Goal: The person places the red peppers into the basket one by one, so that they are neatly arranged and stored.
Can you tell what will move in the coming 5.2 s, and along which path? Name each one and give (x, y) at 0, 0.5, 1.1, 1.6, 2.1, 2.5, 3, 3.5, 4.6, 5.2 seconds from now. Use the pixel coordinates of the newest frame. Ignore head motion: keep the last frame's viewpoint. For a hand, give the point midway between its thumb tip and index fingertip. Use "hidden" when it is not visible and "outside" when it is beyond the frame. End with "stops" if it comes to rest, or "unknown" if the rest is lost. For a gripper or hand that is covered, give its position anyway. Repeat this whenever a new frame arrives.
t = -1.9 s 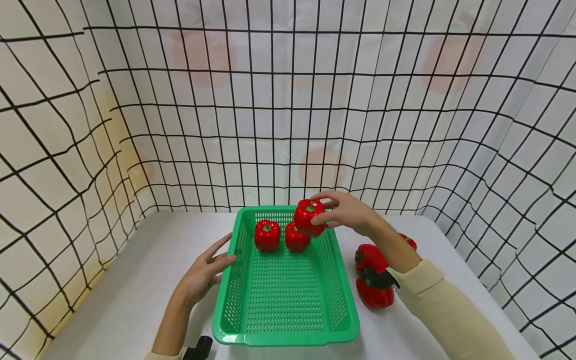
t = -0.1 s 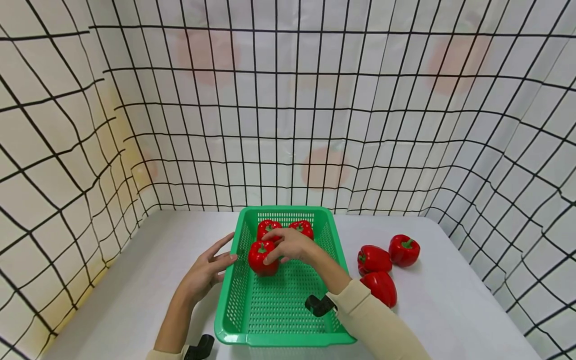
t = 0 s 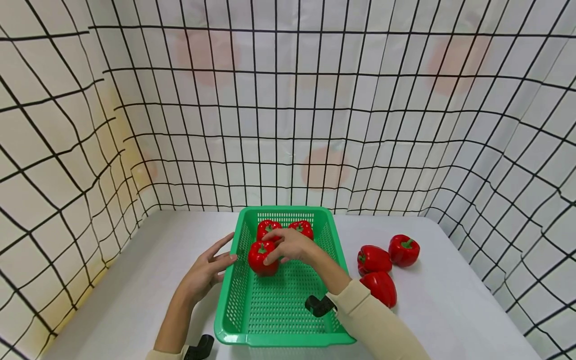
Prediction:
right hand: (267, 251) (269, 252) (270, 254) (271, 254) (270, 254) (276, 249) (288, 238) (309, 231) (369, 258) (379, 273)

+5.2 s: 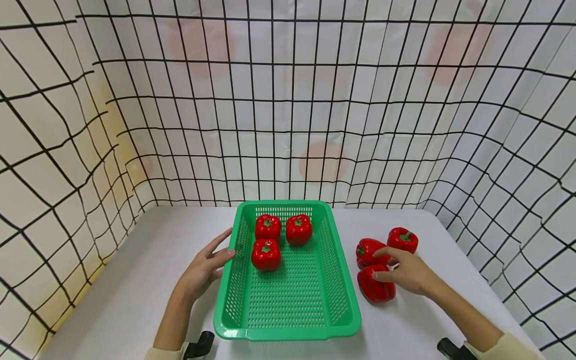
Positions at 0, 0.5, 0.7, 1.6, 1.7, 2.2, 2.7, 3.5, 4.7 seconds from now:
red bell pepper: (376, 283) (376, 283) (377, 284) (378, 290) (378, 290) (379, 291) (378, 289) (369, 249) (320, 231)
right hand: (377, 267) (379, 274) (378, 276) (375, 279) (375, 278) (378, 282) (378, 280) (371, 244) (325, 224)

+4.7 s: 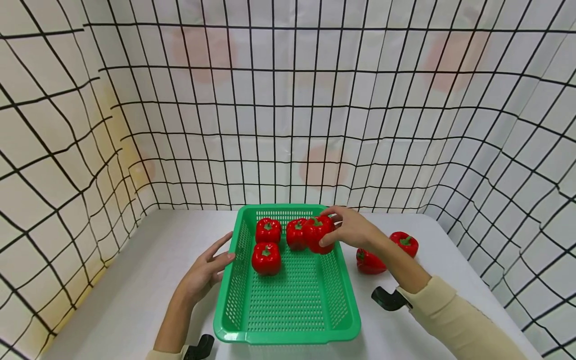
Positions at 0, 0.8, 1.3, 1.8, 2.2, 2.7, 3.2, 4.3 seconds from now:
red bell pepper: (320, 234) (305, 244) (305, 249) (302, 254) (300, 257) stops
right hand: (325, 228) (311, 240) (311, 246) (307, 252) (306, 255) stops

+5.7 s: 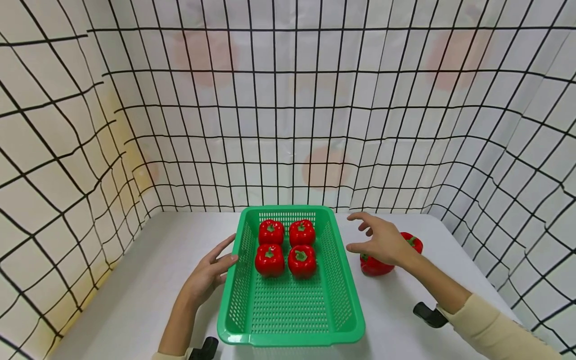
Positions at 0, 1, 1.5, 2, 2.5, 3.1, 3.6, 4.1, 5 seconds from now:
right hand: (352, 232) (369, 255) (369, 258) (370, 258) (372, 258) (373, 256) (377, 257) stops

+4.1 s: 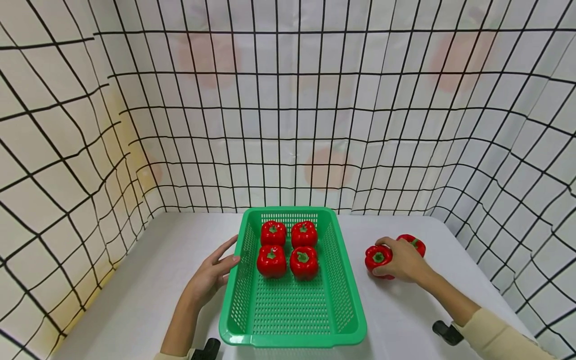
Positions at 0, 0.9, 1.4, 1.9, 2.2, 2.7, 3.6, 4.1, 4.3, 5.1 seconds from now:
red bell pepper: (380, 261) (381, 261) (379, 252) (368, 235) (356, 227) (333, 228) (299, 243) (282, 253) (277, 257) (269, 277)
right hand: (379, 259) (380, 259) (378, 249) (366, 231) (355, 224) (332, 226) (297, 240) (282, 252) (276, 254) (268, 272)

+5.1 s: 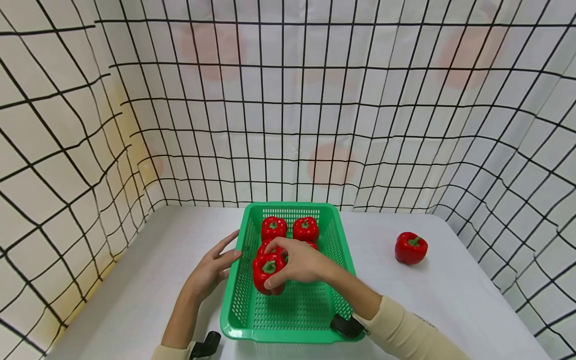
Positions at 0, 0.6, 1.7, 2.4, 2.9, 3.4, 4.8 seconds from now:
red bell pepper: (270, 273) (267, 277) (268, 286) (264, 294) (267, 291) stops
right hand: (269, 268) (266, 273) (265, 284) (266, 286) (270, 284) (269, 286) (305, 262)

